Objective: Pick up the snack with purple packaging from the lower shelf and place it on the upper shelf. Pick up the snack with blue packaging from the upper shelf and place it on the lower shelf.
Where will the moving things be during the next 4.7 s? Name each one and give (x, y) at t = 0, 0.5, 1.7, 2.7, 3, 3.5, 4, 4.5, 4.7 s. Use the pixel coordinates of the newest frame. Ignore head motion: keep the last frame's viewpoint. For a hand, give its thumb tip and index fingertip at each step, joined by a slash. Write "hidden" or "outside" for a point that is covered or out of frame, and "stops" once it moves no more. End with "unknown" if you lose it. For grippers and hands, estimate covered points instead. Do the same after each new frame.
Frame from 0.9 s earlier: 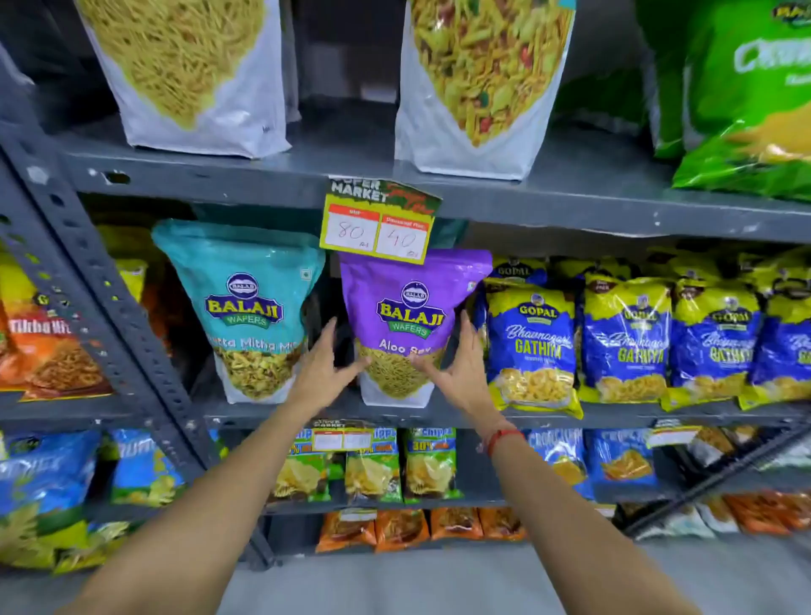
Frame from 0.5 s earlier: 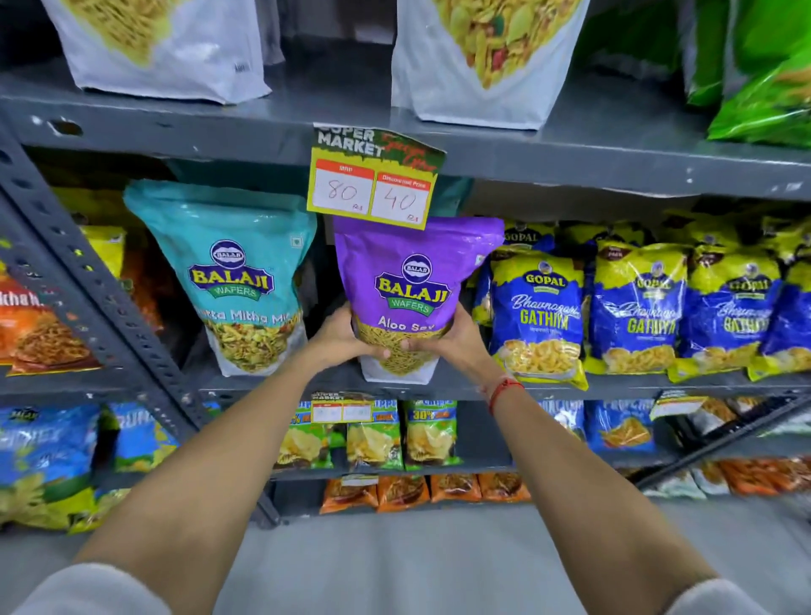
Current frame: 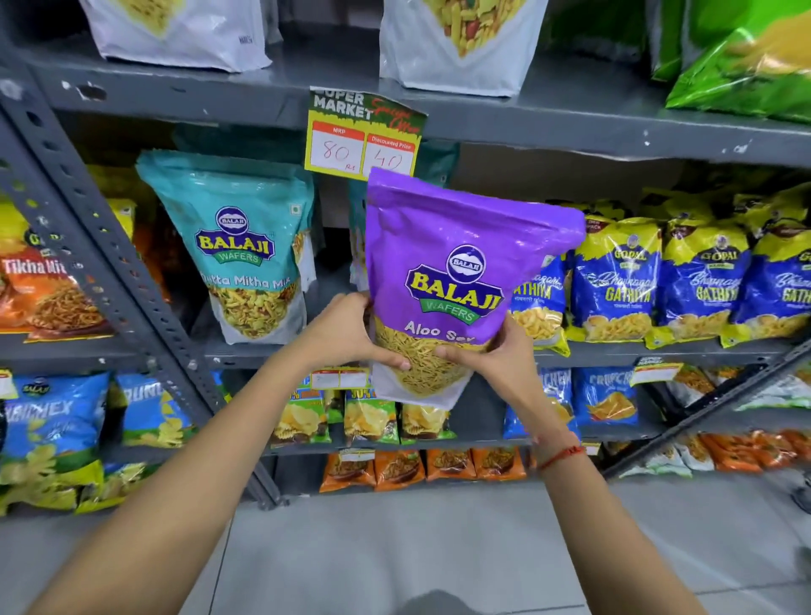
purple Balaji Aloo Sev bag: (450, 298) outside outside stops
teal Balaji Khatta Mitha bag: (459, 44) (459, 44) (459, 44) outside outside (394, 126) (408, 279) (404, 269) (403, 267)
left hand: (415, 367)/(394, 313) (588, 139)/(573, 37) outside outside outside (375, 275)/(323, 202) (386, 341)/(364, 290) (384, 322)/(364, 282) (383, 319)/(364, 278)
right hand: (435, 352)/(461, 313) (677, 103)/(721, 58) outside (422, 19)/outside (393, 38)/outside (383, 300)/(463, 202) (393, 352)/(442, 300) (392, 332)/(431, 289) (394, 328)/(431, 286)

